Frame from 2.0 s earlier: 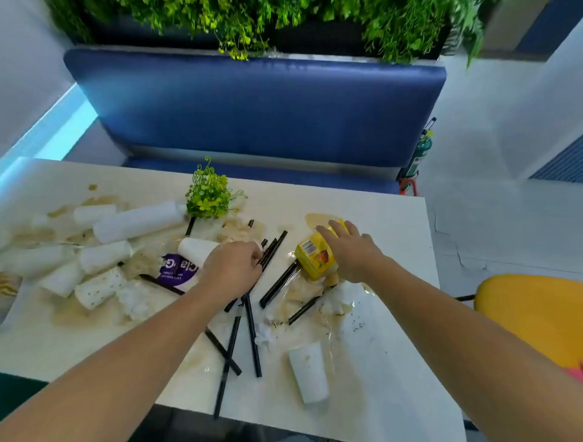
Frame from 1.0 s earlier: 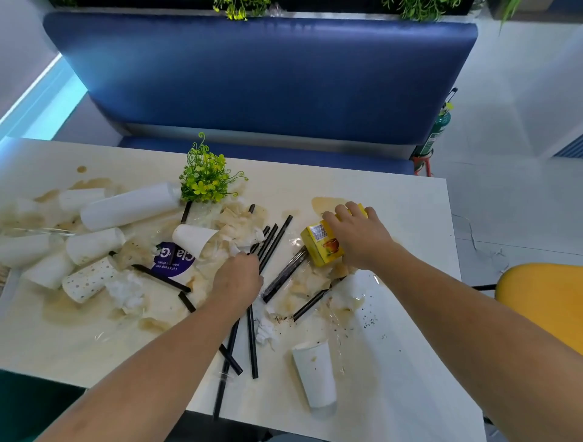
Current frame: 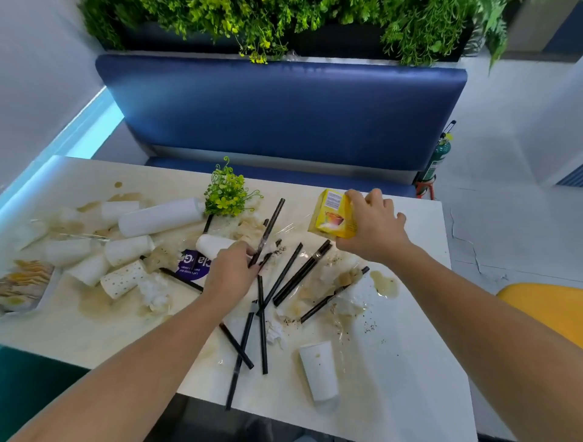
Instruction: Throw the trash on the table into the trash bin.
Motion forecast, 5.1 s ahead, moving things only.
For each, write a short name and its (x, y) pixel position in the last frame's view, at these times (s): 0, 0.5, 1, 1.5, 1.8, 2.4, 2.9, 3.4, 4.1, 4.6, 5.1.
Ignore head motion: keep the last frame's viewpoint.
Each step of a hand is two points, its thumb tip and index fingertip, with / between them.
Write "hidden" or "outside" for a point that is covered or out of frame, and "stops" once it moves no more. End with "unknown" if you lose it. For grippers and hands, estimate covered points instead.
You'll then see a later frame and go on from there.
yellow tea box: (333, 215) (307, 210) (223, 234) (144, 288) (102, 327) (98, 381) (133, 382) stops
black straw: (267, 232) (180, 241) (24, 318) outside outside outside hidden hidden hidden hidden hidden
white paper cup: (89, 269) (89, 269) (89, 269) (89, 269) (89, 269) (89, 269) (89, 269) (89, 269) (87, 267) (69, 272) (13, 288)
speckled white paper cup: (124, 279) (124, 279) (124, 279) (124, 279) (124, 279) (124, 279) (124, 279) (124, 279) (110, 286) (91, 285) (69, 283)
left hand: (258, 263)/(252, 254) (188, 276)/(182, 262) (80, 335)/(67, 323) outside outside outside outside (20, 313)/(20, 313) (71, 273)/(76, 279) (53, 272)/(58, 276) outside
right hand: (330, 242)/(346, 194) (285, 246)/(298, 195) (138, 275)/(161, 217) (2, 350)/(33, 287) outside outside outside (88, 287)/(69, 282) (105, 277)/(96, 281) (104, 269)/(93, 267) (57, 270)/(67, 267)

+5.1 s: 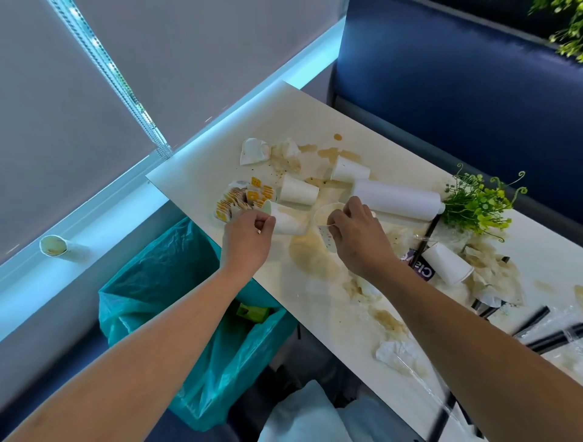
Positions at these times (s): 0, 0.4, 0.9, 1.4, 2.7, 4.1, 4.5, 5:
white paper cup: (284, 219) (241, 241) (180, 281) (186, 331) hidden hidden hidden hidden
speckled white paper cup: (328, 238) (286, 250) (223, 283) (214, 333) hidden hidden hidden hidden
white paper cup: (355, 216) (355, 216) (355, 216) (355, 216) (355, 216) (341, 212) (309, 225) (262, 259)
small stained tissue scrap: hidden hidden (382, 244) (382, 244) (382, 244) (401, 239) (383, 239) (363, 229)
left hand: (269, 216)/(269, 222) (223, 238)/(224, 243) (170, 278)/(170, 282) (162, 289)/(159, 288) (339, 225)/(331, 221) (332, 207)/(328, 210) (294, 225)/(291, 224) (239, 263)/(238, 261)
right hand: (334, 224)/(336, 223) (293, 234)/(297, 231) (223, 274)/(226, 268) (213, 292)/(213, 277) (392, 238)/(391, 227) (421, 227)/(421, 221) (407, 231)/(403, 225) (388, 225)/(384, 219)

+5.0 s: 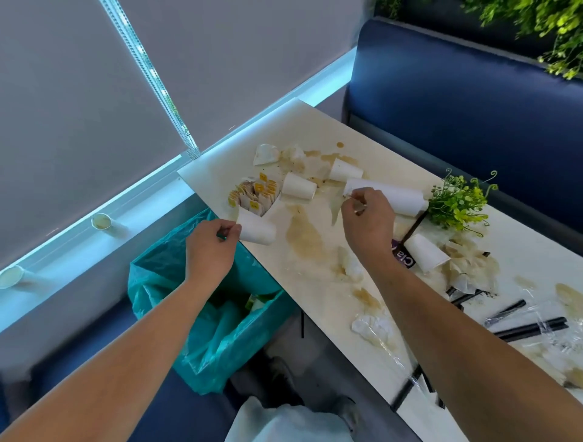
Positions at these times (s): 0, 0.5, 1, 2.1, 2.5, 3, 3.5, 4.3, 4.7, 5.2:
white paper cup: (255, 228) (205, 248) (193, 264) hidden hidden hidden hidden hidden hidden hidden
white paper cup: (299, 186) (299, 186) (299, 186) (299, 186) (301, 186) (303, 190) (304, 188) (294, 161) (243, 163) (173, 212)
white paper cup: (345, 171) (345, 171) (345, 171) (345, 171) (345, 172) (340, 172) (338, 176) (341, 150) (301, 168) (224, 223)
small stained tissue scrap: (337, 206) (242, 234) (210, 255) hidden hidden hidden hidden hidden hidden hidden
left hand: (234, 223)/(234, 223) (189, 242)/(191, 243) (182, 255)/(185, 256) (269, 186)/(268, 174) (298, 190)/(299, 169) (294, 190)/(304, 172) (297, 192)/(305, 172) (290, 170)/(286, 142) (242, 169)/(232, 142) (174, 210)/(153, 192)
right hand: (353, 199)/(351, 196) (249, 226)/(248, 225) (218, 246)/(218, 245) (327, 188)/(324, 184) (349, 171)/(354, 161) (340, 176)/(347, 160) (347, 179)/(348, 162) (333, 154)/(352, 139) (286, 172)/(307, 155) (204, 225)/(223, 201)

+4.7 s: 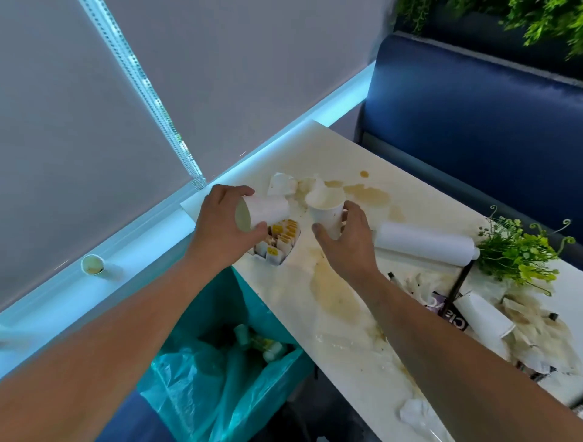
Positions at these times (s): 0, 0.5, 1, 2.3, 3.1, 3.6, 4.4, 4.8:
white paper cup: (262, 211) (170, 273) (177, 328) hidden hidden hidden hidden hidden
white paper cup: (326, 210) (230, 280) (217, 331) hidden hidden hidden hidden hidden
folded white napkin: (281, 184) (281, 184) (281, 184) (281, 184) (282, 183) (282, 181) (280, 176) (274, 165)
tea-soaked tissue: (307, 188) (307, 188) (307, 188) (307, 188) (304, 190) (302, 192) (303, 193) (310, 168)
left hand: (264, 225)/(251, 192) (178, 277)/(152, 253) (181, 311)/(158, 282) (261, 197)/(258, 177) (293, 187)/(281, 168) (296, 184)/(286, 184) (286, 179)/(281, 179) (281, 168)/(276, 169)
right hand: (316, 225)/(340, 203) (216, 297)/(238, 260) (205, 331)/(227, 291) (312, 194)/(316, 183) (311, 185)/(313, 170) (304, 184)/(305, 174) (313, 177)/(309, 175) (318, 159)/(315, 152)

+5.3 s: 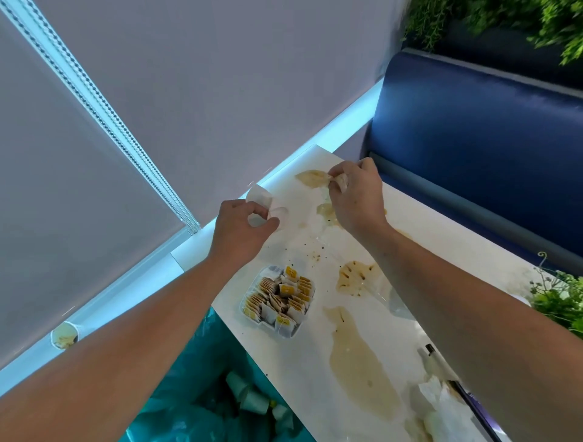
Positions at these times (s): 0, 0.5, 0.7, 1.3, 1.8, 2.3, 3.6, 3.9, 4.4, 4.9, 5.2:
folded white napkin: (264, 206) (258, 214) (239, 226) (147, 337) (147, 398) hidden hidden hidden hidden hidden hidden
tea-soaked tissue: (322, 190) (307, 201) (282, 206) (189, 316) (197, 390) hidden hidden hidden hidden hidden hidden
clear plastic straw wrapper: hidden hidden hidden hidden hidden hidden hidden hidden (355, 264) (402, 298) (432, 309)
left hand: (278, 216)/(268, 214) (271, 223)/(262, 221) (252, 233)/(245, 232) (167, 342)/(160, 341) (166, 403)/(159, 400) (184, 390)/(175, 383) (333, 307)/(329, 296) (328, 299)/(323, 290) (349, 287)/(335, 275) (404, 318)/(405, 321) (433, 334)/(433, 335)
right hand: (332, 181)/(329, 170) (318, 191)/(314, 183) (296, 196)/(290, 187) (198, 302)/(195, 292) (193, 387)/(198, 364) (215, 387)/(215, 372) (379, 298)/(372, 288) (379, 297)/(370, 290) (371, 310)/(370, 313) (417, 353)/(414, 353) (486, 384)/(471, 351)

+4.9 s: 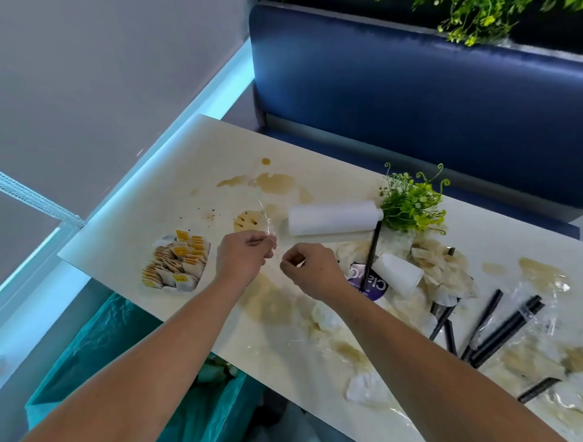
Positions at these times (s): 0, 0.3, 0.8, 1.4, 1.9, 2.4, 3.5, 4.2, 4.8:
clear plastic straw wrapper: (267, 223) (292, 225) (312, 250) (305, 245) (295, 238) (290, 256) (280, 275) (245, 289) (126, 374)
crumpled stained tissue: (351, 254) (351, 254) (342, 268) (320, 249) (310, 266) (308, 279) (303, 295) (269, 303) (152, 373)
crumpled white tissue wad: (328, 315) (328, 315) (328, 315) (328, 315) (328, 315) (328, 312) (345, 284) (305, 253) (169, 350)
left hand: (272, 238)/(273, 241) (297, 244)/(297, 245) (313, 262)/(315, 263) (306, 250)/(309, 251) (300, 248)/(300, 250) (292, 264)/(291, 265) (286, 282)/(284, 283) (250, 294)/(250, 295) (128, 373)/(128, 374)
right hand: (286, 262)/(283, 263) (349, 271)/(338, 252) (355, 269)/(352, 266) (323, 255)/(323, 252) (324, 269)/(325, 256) (331, 303)/(336, 294) (362, 270)/(353, 270) (327, 236)/(318, 240) (173, 332)/(161, 339)

